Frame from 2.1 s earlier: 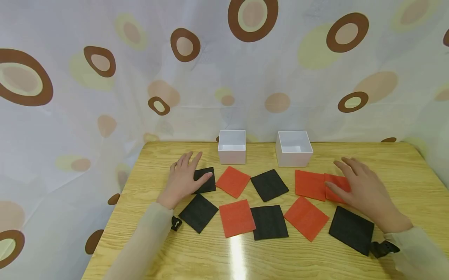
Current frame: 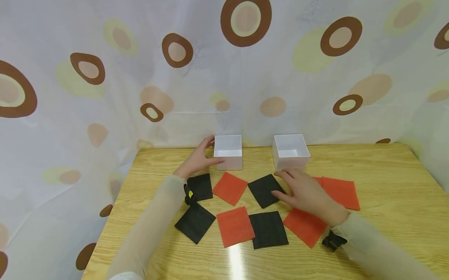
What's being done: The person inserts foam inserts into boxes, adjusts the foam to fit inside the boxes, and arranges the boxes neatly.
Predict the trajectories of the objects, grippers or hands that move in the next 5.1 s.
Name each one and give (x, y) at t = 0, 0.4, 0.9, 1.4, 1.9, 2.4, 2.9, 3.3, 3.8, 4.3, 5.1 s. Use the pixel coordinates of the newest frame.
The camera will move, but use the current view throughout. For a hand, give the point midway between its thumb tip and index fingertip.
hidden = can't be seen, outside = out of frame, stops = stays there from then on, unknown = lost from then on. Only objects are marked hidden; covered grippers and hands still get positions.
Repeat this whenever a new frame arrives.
red foam square: (230, 188) (230, 188) (230, 188) (230, 188) (230, 188) (231, 188) (231, 189) (234, 190) (238, 185) (242, 167) (231, 149)
right hand: (278, 183) (270, 183) (254, 186) (242, 188) (239, 191) (241, 189) (241, 190) (242, 189) (248, 182) (252, 166) (242, 149)

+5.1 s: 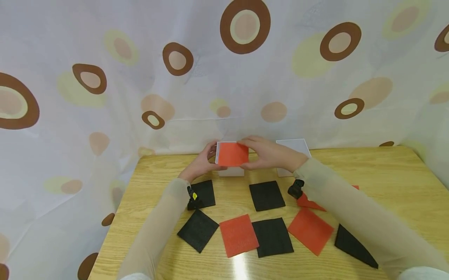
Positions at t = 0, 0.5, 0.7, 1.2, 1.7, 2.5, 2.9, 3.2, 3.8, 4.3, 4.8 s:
right hand: (244, 154) (238, 151) (237, 151) (238, 155) (238, 157) (233, 165) (233, 164) (233, 165) (236, 167) (231, 167) (231, 167)

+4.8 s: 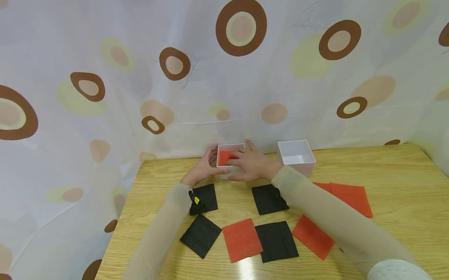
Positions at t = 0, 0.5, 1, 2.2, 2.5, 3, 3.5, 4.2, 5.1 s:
right hand: (232, 170) (235, 166) (244, 166) (254, 216) (252, 228) (248, 236) stops

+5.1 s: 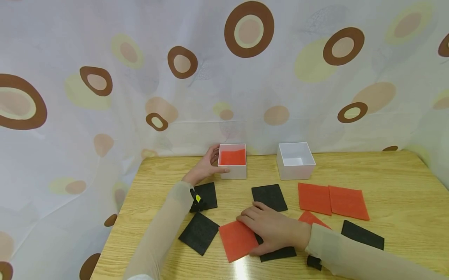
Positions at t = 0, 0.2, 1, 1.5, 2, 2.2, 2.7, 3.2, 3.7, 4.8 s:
red foam square: (239, 240) (238, 235) (239, 186) (236, 165) (233, 156) (233, 154) (233, 154) stops
right hand: (246, 232) (245, 227) (250, 182) (247, 165) (242, 157) (242, 155) (241, 155) (240, 158) (238, 161) (242, 165)

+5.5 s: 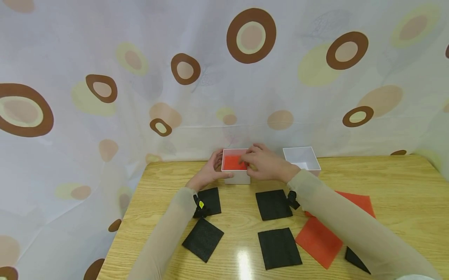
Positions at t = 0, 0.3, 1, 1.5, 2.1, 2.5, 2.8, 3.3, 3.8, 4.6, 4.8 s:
right hand: (249, 166) (250, 172) (245, 175) (245, 174) (257, 173) (273, 182) (288, 188) (305, 197) (318, 203) (326, 205) (326, 204)

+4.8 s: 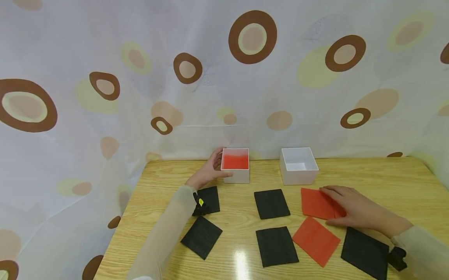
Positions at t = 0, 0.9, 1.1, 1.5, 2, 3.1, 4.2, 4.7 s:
red foam square: (318, 204) (317, 203) (317, 203) (317, 202) (316, 201) (300, 190) (255, 162) (242, 158)
right hand: (323, 204) (324, 202) (325, 203) (325, 202) (324, 201) (312, 189) (268, 161) (254, 158)

